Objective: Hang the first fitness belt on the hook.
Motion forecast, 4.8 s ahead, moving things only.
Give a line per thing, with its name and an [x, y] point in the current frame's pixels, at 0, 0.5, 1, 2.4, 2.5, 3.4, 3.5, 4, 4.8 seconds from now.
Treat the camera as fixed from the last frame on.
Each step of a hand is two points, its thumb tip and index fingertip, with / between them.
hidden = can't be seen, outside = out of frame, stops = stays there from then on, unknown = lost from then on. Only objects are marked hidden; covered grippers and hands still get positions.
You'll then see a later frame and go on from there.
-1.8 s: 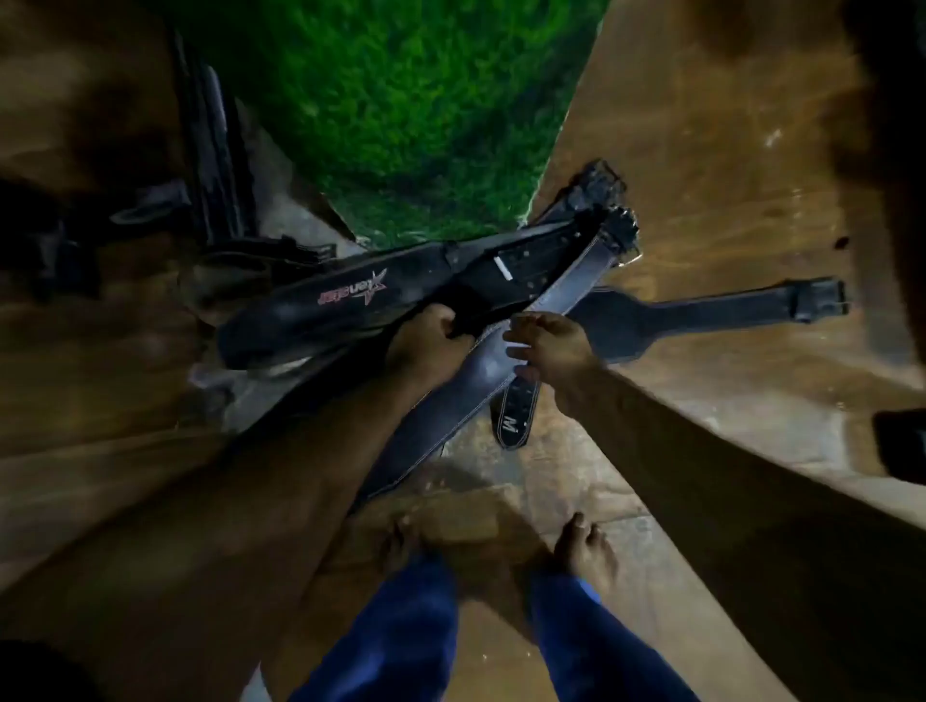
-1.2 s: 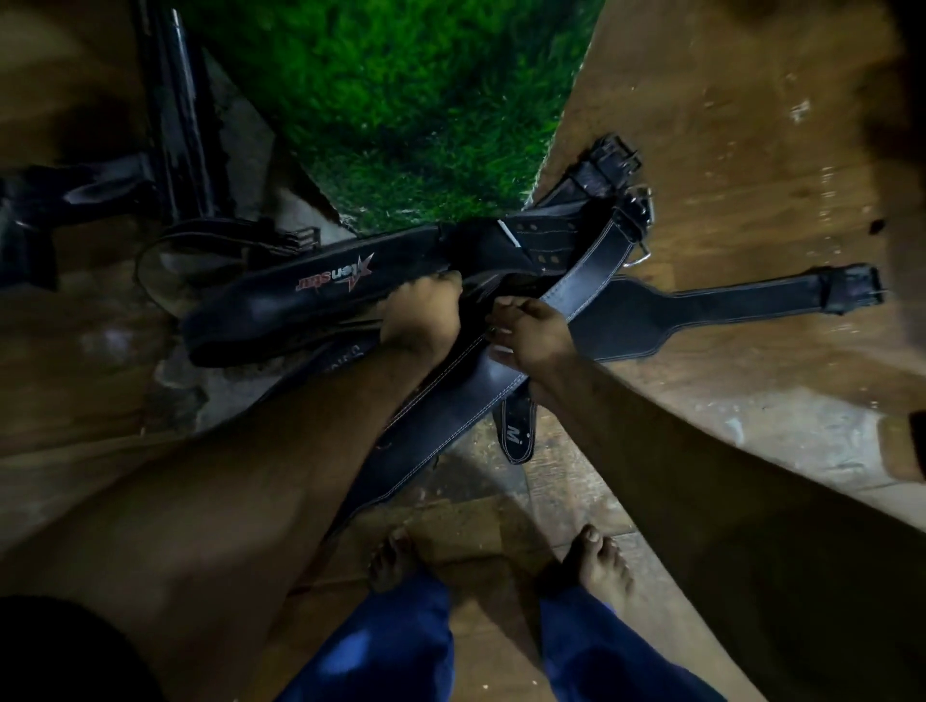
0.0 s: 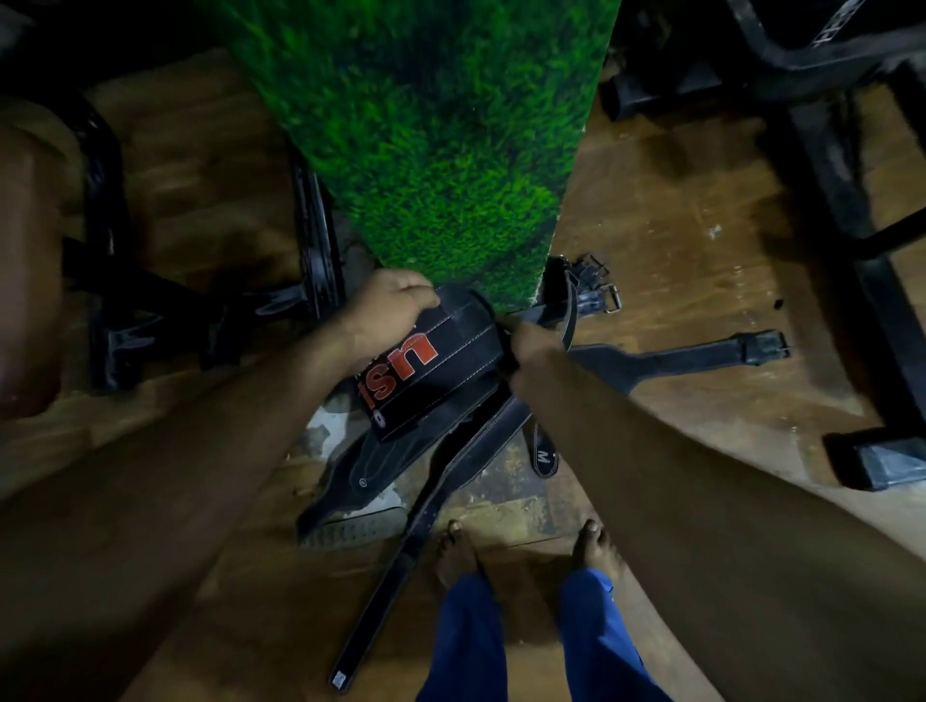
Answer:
wide black USI belt: [431, 359] [486, 309] hidden hidden hidden hidden hidden hidden hidden
left hand: [434, 299]/[440, 307] [493, 126]/[465, 218] unknown
right hand: [485, 325]/[488, 330] [593, 184]/[538, 195] unknown

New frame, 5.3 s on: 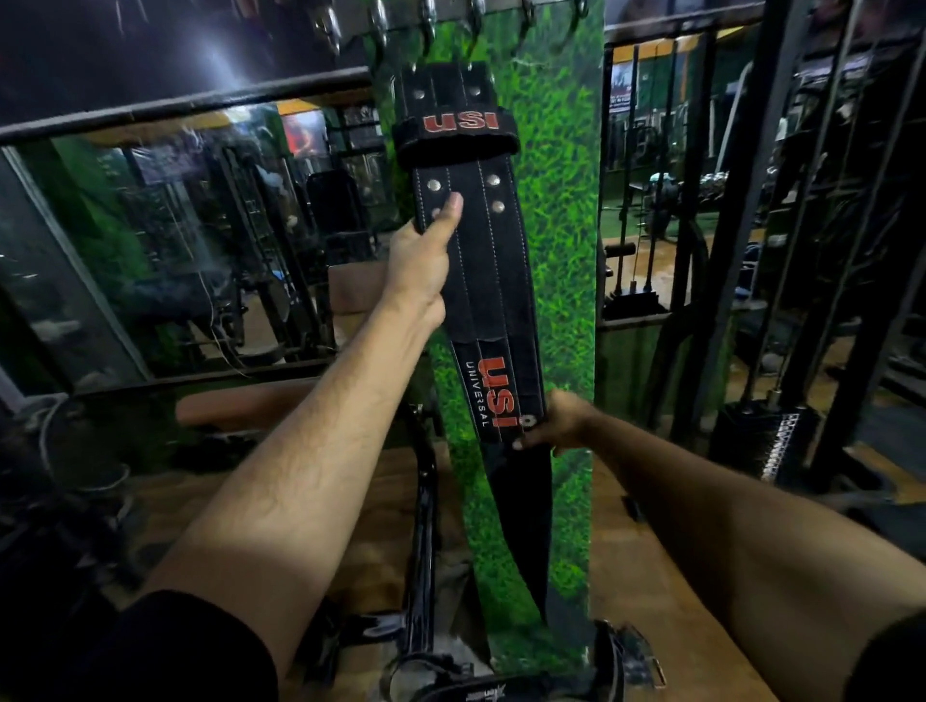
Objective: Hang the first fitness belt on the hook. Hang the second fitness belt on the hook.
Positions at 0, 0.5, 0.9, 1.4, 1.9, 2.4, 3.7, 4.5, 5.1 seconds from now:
wide black USI belt: [495, 369] [466, 403] [476, 443] [544, 440] [577, 379] [586, 321] [579, 363] [555, 362] [567, 415]
left hand: [465, 210]/[470, 206] [463, 255]/[461, 243] [450, 294]/[462, 283] [476, 221]/[507, 234] [541, 122]/[556, 146] [536, 30]/[554, 66] [589, 227]/[590, 222] [566, 438]/[566, 439] [573, 528]/[569, 546]
right hand: [507, 447]/[517, 423] [485, 300]/[492, 290] [484, 236]/[481, 252] [535, 206]/[531, 219] [592, 122]/[585, 132] [620, 23]/[613, 76] [598, 211]/[596, 217] [579, 429]/[584, 425] [582, 524]/[590, 520]

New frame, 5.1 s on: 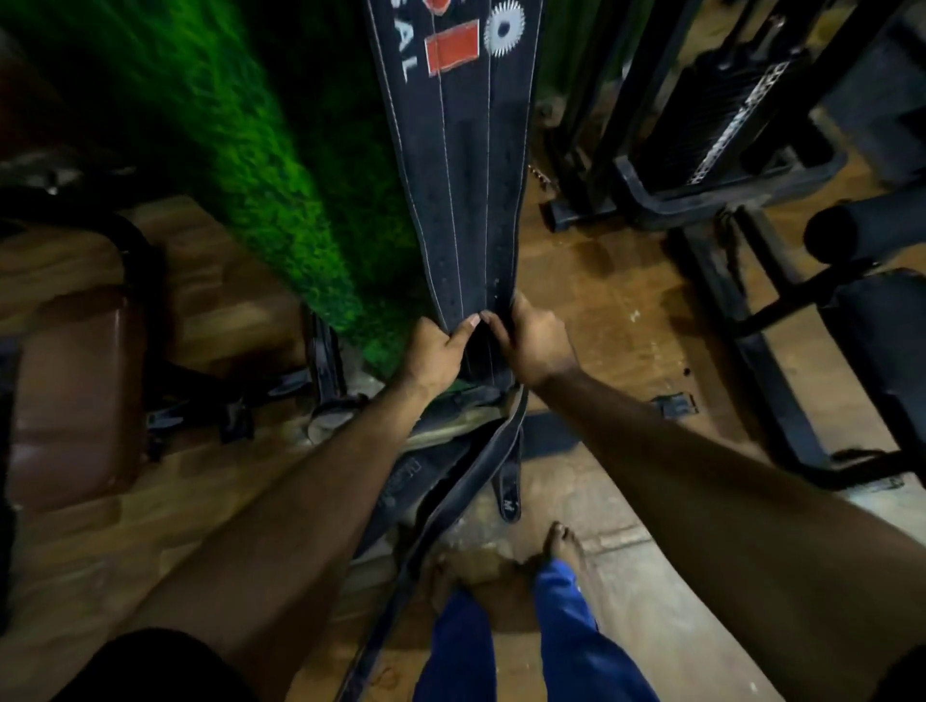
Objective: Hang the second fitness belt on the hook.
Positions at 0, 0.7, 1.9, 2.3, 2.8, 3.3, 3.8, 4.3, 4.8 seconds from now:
plain black belt with white stitching: [470, 475] [470, 475] [485, 467] [477, 463] [458, 488] outside hidden hidden hidden
left hand: [473, 316]/[468, 340] [493, 426]/[498, 442] [495, 427]/[498, 427] [488, 412]/[487, 410] [493, 390]/[483, 410] [472, 479]/[492, 506] unknown
right hand: [486, 311]/[500, 296] [532, 418]/[529, 427] [516, 433]/[511, 432] [507, 421]/[510, 429] [509, 412]/[496, 423] [565, 392]/[510, 420] unknown

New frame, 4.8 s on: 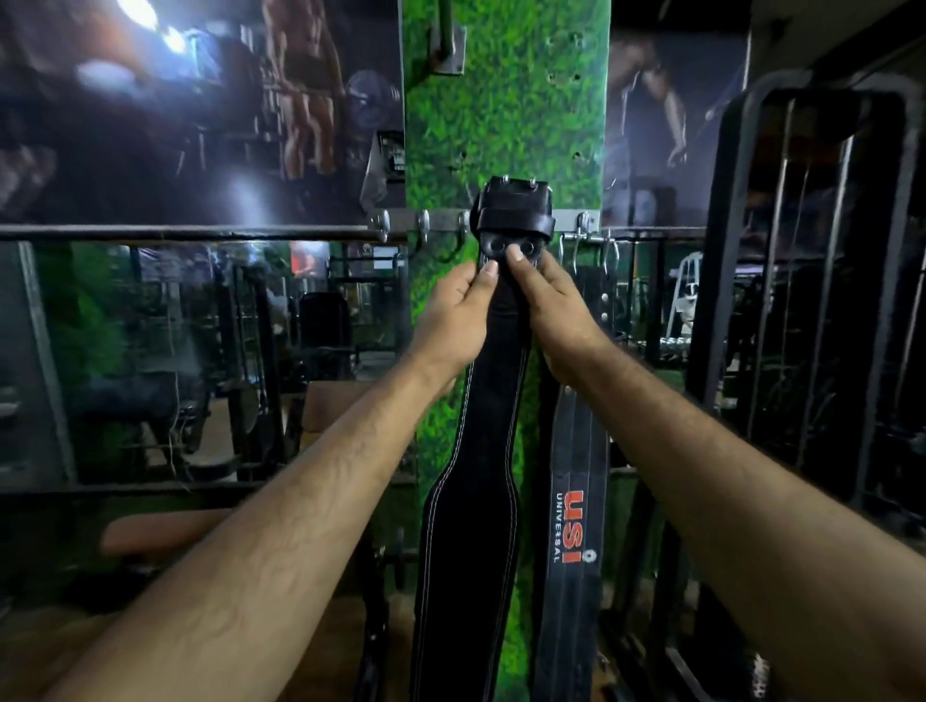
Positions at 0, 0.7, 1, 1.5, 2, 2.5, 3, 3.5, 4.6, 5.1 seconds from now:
plain black belt with white stitching: [470, 564] [528, 571] [505, 581] [503, 571] [487, 592] [494, 576] [490, 586] [474, 657] [539, 624] [540, 527]
left hand: [501, 260]/[501, 293] [521, 454]/[488, 476] [506, 324]/[516, 340] [503, 490]/[477, 508] [485, 310]/[490, 324] [446, 307]/[460, 314] [415, 319]/[430, 328] [459, 363]/[467, 372] [494, 360]/[474, 357] [528, 253]/[535, 269]
right hand: [505, 251]/[487, 259] [541, 272]/[531, 280] [529, 288]/[518, 296] [534, 312]/[524, 317] [487, 344]/[474, 359] [448, 497]/[454, 480] [451, 549]/[469, 539] [492, 399]/[480, 378] [505, 373]/[512, 354] [543, 279]/[560, 259]

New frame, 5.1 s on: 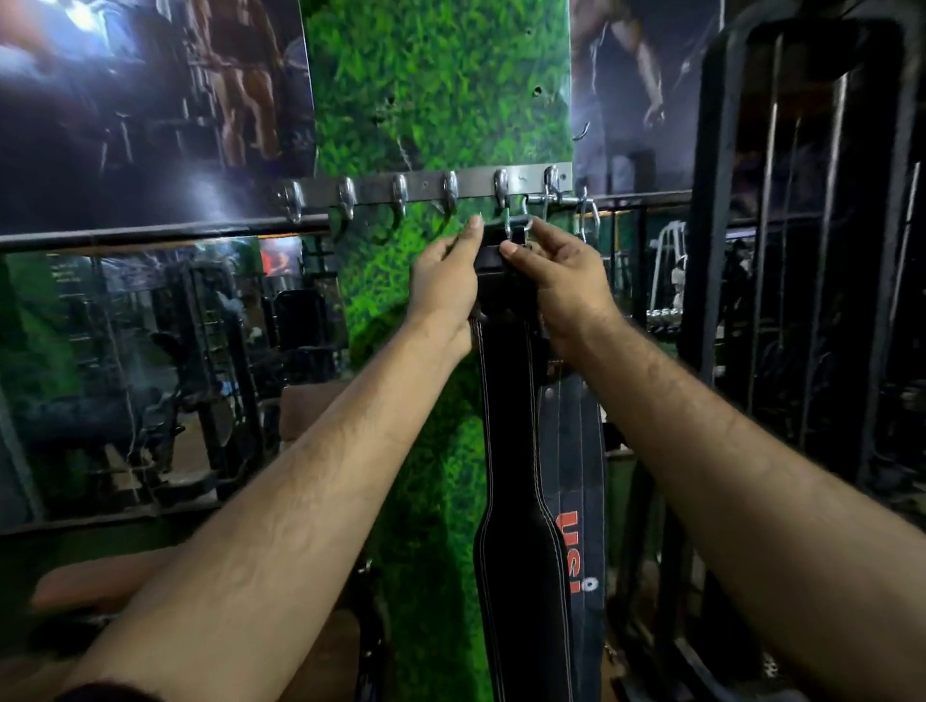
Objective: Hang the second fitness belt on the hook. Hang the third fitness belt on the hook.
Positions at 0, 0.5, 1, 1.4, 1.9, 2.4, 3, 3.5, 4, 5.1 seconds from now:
plain black belt with white stitching: [521, 586] [507, 552] [519, 573] [542, 593] [531, 581] [511, 526] [523, 627] [532, 658] outside outside
left hand: [481, 222]/[492, 243] [482, 196]/[481, 233] [507, 253]/[500, 278] [521, 379]/[516, 399] [518, 514]/[522, 513] [513, 656]/[504, 676] outside outside outside outside
right hand: [503, 255]/[525, 228] [503, 208]/[504, 224] [521, 255]/[508, 285] [528, 396]/[533, 413] [528, 511]/[530, 514] [526, 645]/[529, 635] outside outside outside outside

